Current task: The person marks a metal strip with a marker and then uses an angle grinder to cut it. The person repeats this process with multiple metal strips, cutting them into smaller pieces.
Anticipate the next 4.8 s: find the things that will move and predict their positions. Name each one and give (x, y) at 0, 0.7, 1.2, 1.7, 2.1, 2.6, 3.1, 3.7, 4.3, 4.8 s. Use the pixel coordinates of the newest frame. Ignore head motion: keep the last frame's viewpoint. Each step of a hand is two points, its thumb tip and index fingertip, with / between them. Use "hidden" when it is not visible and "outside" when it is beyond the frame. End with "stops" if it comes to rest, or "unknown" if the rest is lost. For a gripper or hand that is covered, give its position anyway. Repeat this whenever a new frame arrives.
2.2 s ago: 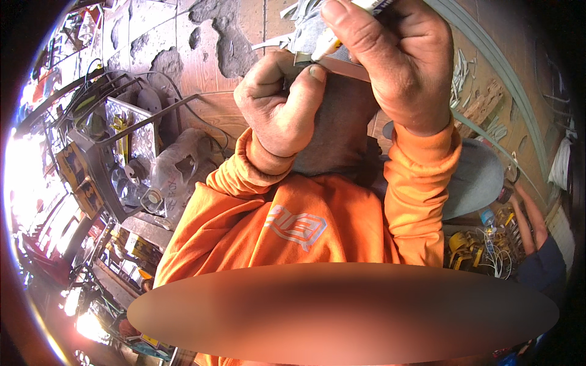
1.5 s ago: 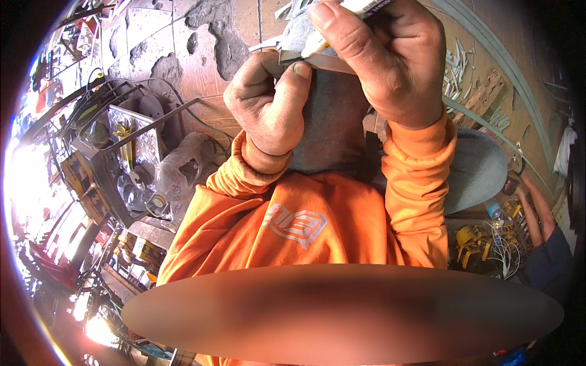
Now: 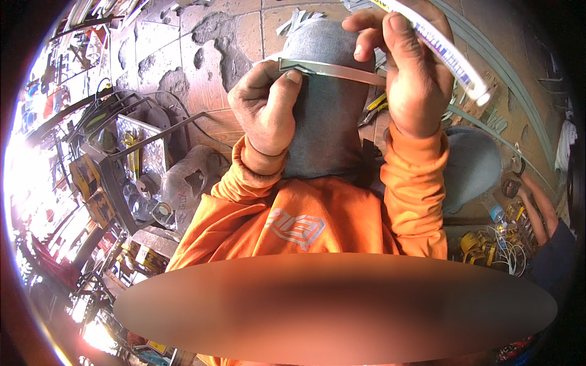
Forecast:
white marker pen: (432, 41) (396, 107) (346, 83) (354, 83) (353, 84) (356, 82) (352, 86) (355, 87) (360, 83) (372, 81)
long metal strip: (451, 108) (453, 116) (427, 107) (422, 103) (422, 102) (423, 102) (424, 103) (423, 75) (421, 66) (427, 69)
small metal template piece: (293, 69) (290, 64) (297, 61) (301, 59) (298, 60) (297, 59) (301, 65) (305, 74) (314, 74) (318, 72)
left hand: (291, 73)/(296, 78) (280, 63)/(280, 54) (288, 64)/(289, 56) (276, 59)/(283, 48) (268, 60)/(280, 48) (277, 58)/(279, 52) (276, 63)/(278, 42) (294, 88)/(296, 70) (300, 80)/(301, 73) (300, 77)/(299, 71)
right hand: (394, 14)/outside (366, 89)/(367, 70) (312, 76)/(308, 49) (315, 60)/(313, 44) (316, 61)/(312, 45) (320, 57)/(317, 44) (319, 61)/(314, 48) (332, 77)/(330, 60) (330, 81)/(335, 63) (340, 82)/(348, 58)

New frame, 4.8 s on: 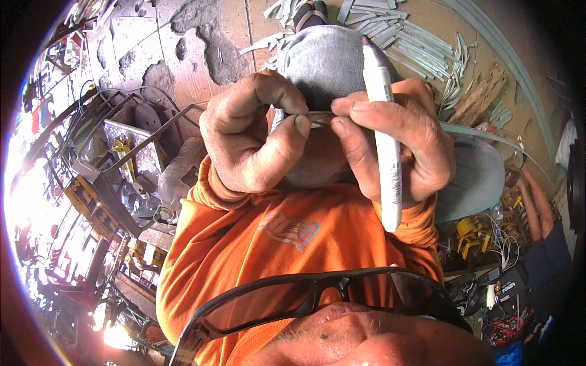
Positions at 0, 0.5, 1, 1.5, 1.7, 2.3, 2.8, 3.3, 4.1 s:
long metal strip: (454, 128) (455, 136) (456, 144) (458, 140) (457, 138) (456, 141) (458, 140) (459, 138) (462, 143)
small metal template piece: (319, 116) (310, 113) (309, 111) (309, 112) (310, 112) (307, 112) (308, 111) (309, 111) (313, 109)
left hand: (296, 120)/(294, 113) (278, 122)/(291, 101) (257, 118)/(288, 96) (260, 114)/(293, 98) (259, 111)/(294, 99) (262, 111)/(293, 100) (262, 115)/(289, 97) (307, 121)/(297, 100) (300, 104)/(295, 114)
right hand: (344, 122)/(359, 109) (340, 111)/(345, 99) (339, 107)/(346, 90) (342, 108)/(347, 92) (343, 109)/(348, 93) (341, 105)/(346, 91) (341, 108)/(346, 93) (340, 108)/(347, 92) (353, 108)/(369, 78)

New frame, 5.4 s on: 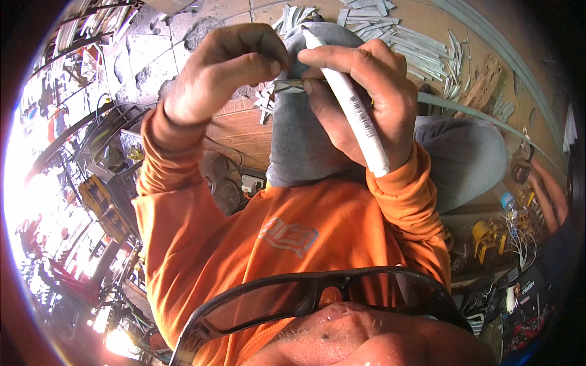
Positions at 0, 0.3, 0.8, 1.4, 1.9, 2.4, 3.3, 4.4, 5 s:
white marker pen: (350, 99) (357, 101) (355, 100) (362, 101) (372, 96) (413, 140) (398, 112) (380, 132) (370, 127)
long metal strip: (432, 100) (433, 96) (429, 94) (434, 101) (441, 110) (454, 117) (449, 114) (437, 106) (432, 105)
small metal template piece: (293, 83) (296, 85) (298, 88) (300, 86) (304, 83) (293, 76) (297, 70) stops
left hand: (277, 71)/(290, 67) (283, 81)/(272, 77) (290, 91)/(276, 88) (300, 84)/(289, 87) (299, 79)/(295, 83) (288, 72)/(289, 75) (293, 64)/(295, 68) stops
right hand: (326, 82)/(307, 58) (325, 87)/(315, 58) (325, 88)/(316, 59) (324, 81)/(322, 50) (329, 78)/(342, 41) (361, 116)/(378, 73) (368, 100)/(380, 74) (339, 116)/(352, 100) (331, 107)/(341, 93)

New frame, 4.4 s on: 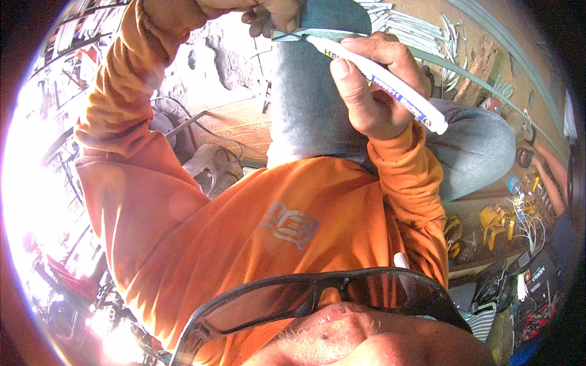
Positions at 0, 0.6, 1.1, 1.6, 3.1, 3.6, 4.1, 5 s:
white marker pen: (379, 77) (369, 74) (369, 74) (394, 73) (329, 112) (347, 124) (352, 111) (393, 61)
long metal strip: (434, 59) (429, 56) (429, 56) (439, 60) (417, 51) (423, 54) (422, 53) (437, 54)
left hand: (288, 26)/(288, 32) (287, 28)/(289, 34) (288, 28)/(290, 33) (289, 29)/(291, 35) (294, 31)/(295, 36) (291, 30)/(292, 36) (291, 30)/(291, 37) (286, 10)/(291, 17)
right hand: (336, 64)/(347, 47) (328, 58)/(336, 41) (322, 61)/(332, 45) (343, 53)/(357, 42) (284, 99)/(289, 73) (306, 102)/(307, 81) (310, 89)/(317, 66) (364, 45)/(374, 14)

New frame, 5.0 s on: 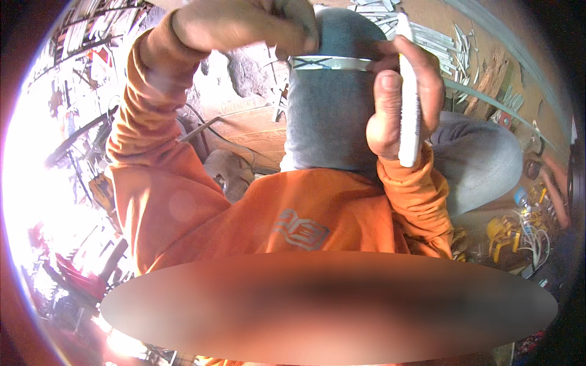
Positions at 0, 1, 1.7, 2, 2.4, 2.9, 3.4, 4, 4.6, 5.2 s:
white marker pen: (409, 90) (441, 72) (421, 70) (419, 70) (418, 68) (416, 67) (420, 74) (417, 73) (564, 142) (513, 130)
long metal strip: (452, 84) (433, 82) (462, 89) (460, 89) (459, 88) (457, 84) (458, 85) (454, 83) (519, 141) (519, 141)
small metal template piece: hidden hidden hidden hidden hidden (266, 50) (274, 49) (282, 54) (493, 81) (474, 98)
left hand: (304, 30)/(308, 36) (299, 70)/(294, 74) (293, 72)/(288, 75) (290, 71)/(286, 74) (287, 66)/(286, 71) (263, 53)/(268, 54) (274, 62)/(258, 48) (276, 63)/(262, 51) (478, 100)/(474, 69) (456, 103)/(453, 67)
right hand: (382, 72)/(393, 40) (419, 45)/(430, 29) (399, 46)/(410, 29) (398, 45)/(406, 28) (393, 45)/(404, 28) (394, 44)/(404, 26) (395, 54)/(406, 32) (393, 53)/(406, 32) unknown

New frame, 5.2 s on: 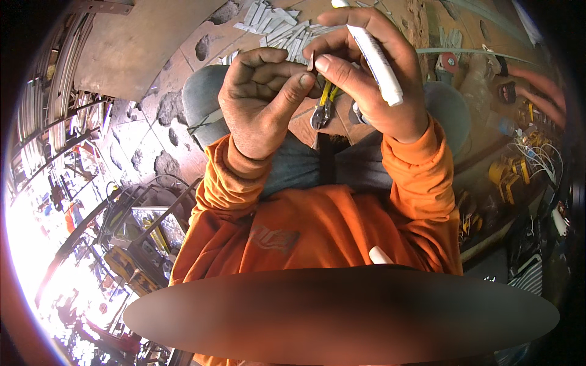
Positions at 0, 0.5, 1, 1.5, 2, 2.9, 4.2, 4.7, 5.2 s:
white marker pen: (374, 55) (363, 55) (443, 131) (390, 133) (496, 170) (408, 135) (387, 143) (381, 153) (393, 159)
black marker cap: hidden hidden hidden hidden (476, 154) (335, 107) (326, 107) (338, 126) (352, 122)
left hand: (303, 79)/(282, 54) (301, 80)/(280, 54) (265, 75)/(281, 64) (309, 111)/(325, 111) (376, 160)/(379, 132) (335, 114)/(341, 101) (312, 89)/(322, 99) (335, 107)/(335, 125) (333, 101)/(346, 112)
right hand: (325, 61)/(325, 25) (319, 62)/(311, 27) (436, 125)/(447, 120) (381, 132)/(388, 128) (484, 166)/(493, 150) (410, 139)/(389, 118) (375, 156)/(367, 130) (361, 152)/(355, 145) (370, 150)/(367, 140)

